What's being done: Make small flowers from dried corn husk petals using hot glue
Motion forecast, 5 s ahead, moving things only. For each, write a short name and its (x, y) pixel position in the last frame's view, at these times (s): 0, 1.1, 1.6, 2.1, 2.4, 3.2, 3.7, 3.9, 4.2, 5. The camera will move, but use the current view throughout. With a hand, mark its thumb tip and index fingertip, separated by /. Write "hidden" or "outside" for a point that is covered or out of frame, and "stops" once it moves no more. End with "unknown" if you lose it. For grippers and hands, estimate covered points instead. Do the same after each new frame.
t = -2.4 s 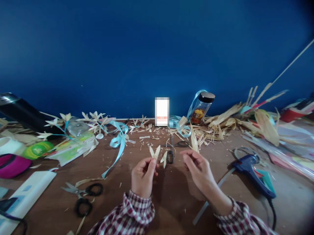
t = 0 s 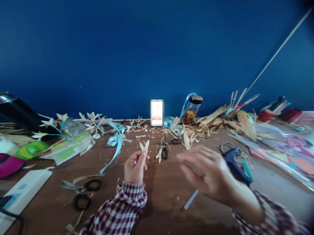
V-shaped corn husk petal piece: (145, 148) (152, 152) (165, 160) (165, 159) (164, 158) (156, 152) (150, 149) (149, 149) (147, 148) (149, 151)
black-handled scissors: (165, 149) (165, 149) (165, 149) (165, 149) (165, 149) (168, 147) (169, 149) (174, 144) (172, 145) (160, 157)
left hand: (147, 152)/(147, 154) (154, 156)/(154, 160) (164, 164)/(165, 170) (164, 165)/(165, 170) (165, 163)/(165, 169) (157, 156)/(157, 160) (152, 154)/(151, 156) (151, 153)/(150, 156) (150, 152)/(148, 153) (149, 158)/(149, 156)
right hand: (187, 165)/(179, 157) (171, 158)/(167, 155) (166, 162)/(165, 165) (166, 162)/(165, 166) (166, 160)/(166, 166) (172, 152)/(172, 153) (175, 153)/(175, 153) (178, 148)/(177, 148) (175, 153)/(172, 143) (167, 164)/(160, 155)

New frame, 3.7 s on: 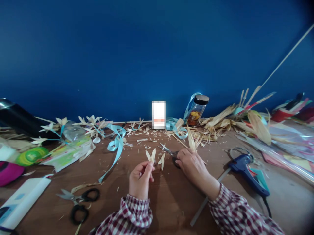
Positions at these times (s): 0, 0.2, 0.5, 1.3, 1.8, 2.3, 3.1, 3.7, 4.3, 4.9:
V-shaped corn husk petal piece: (151, 157) (150, 156) (148, 155) (151, 158) (150, 157) (150, 157) (149, 156) (155, 158) (166, 164) (168, 167)
black-handled scissors: (173, 155) (178, 150) (176, 151) (162, 164) (162, 165) (162, 164) (174, 153) (177, 158) (180, 157) (180, 157)
left hand: (154, 162)/(153, 164) (153, 161)/(152, 163) (151, 160)/(150, 160) (150, 166)/(151, 165) (151, 165)/(151, 164) (150, 164)/(151, 164) (152, 160)/(152, 162) (157, 163)/(157, 165) (167, 170)/(166, 170) (169, 173)/(169, 171)
right hand: (179, 160)/(179, 160) (182, 154)/(181, 154) (179, 160)/(176, 148) (171, 173)/(162, 162) (171, 172)/(163, 165) (171, 174)/(163, 165) (178, 162)/(174, 152) (183, 166)/(180, 157) (168, 172)/(168, 174) (169, 171)/(169, 175)

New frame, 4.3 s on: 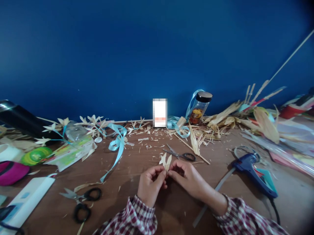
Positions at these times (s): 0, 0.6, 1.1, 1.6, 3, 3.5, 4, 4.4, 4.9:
V-shaped corn husk petal piece: (167, 164) (170, 167) (168, 167) (165, 163) (161, 162) (161, 161) (162, 160) (164, 163) (165, 165)
blue hot glue gun: (251, 169) (251, 169) (251, 169) (251, 169) (253, 166) (256, 165) (261, 162) (223, 170) (210, 174)
right hand: (169, 172)/(169, 174) (171, 171)/(170, 175) (170, 173)/(171, 175) (176, 163)/(174, 161) (259, 179)/(263, 177) unknown

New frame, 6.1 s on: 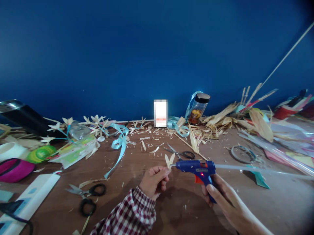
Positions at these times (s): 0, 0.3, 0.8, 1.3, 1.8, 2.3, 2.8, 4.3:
V-shaped corn husk petal piece: (170, 162) (171, 163) (171, 162) (170, 163) (170, 163) (170, 163) (168, 161) (165, 157)
blue hot glue gun: (200, 170) (200, 170) (201, 172) (201, 171) (203, 171) (201, 170) (228, 161) (249, 160)
right hand: (208, 184)/(202, 180) (207, 185)/(201, 180) (208, 185)/(201, 179) (208, 185)/(203, 184) (210, 184)/(205, 183) (208, 183)/(205, 184) (232, 176)/(228, 174) (249, 167)/(247, 158)

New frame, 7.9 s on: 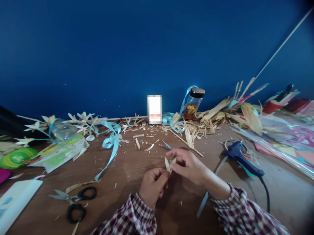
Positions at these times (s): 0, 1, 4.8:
right hand: (171, 165)/(167, 157) (171, 164)/(168, 156) (253, 126)/(251, 125)

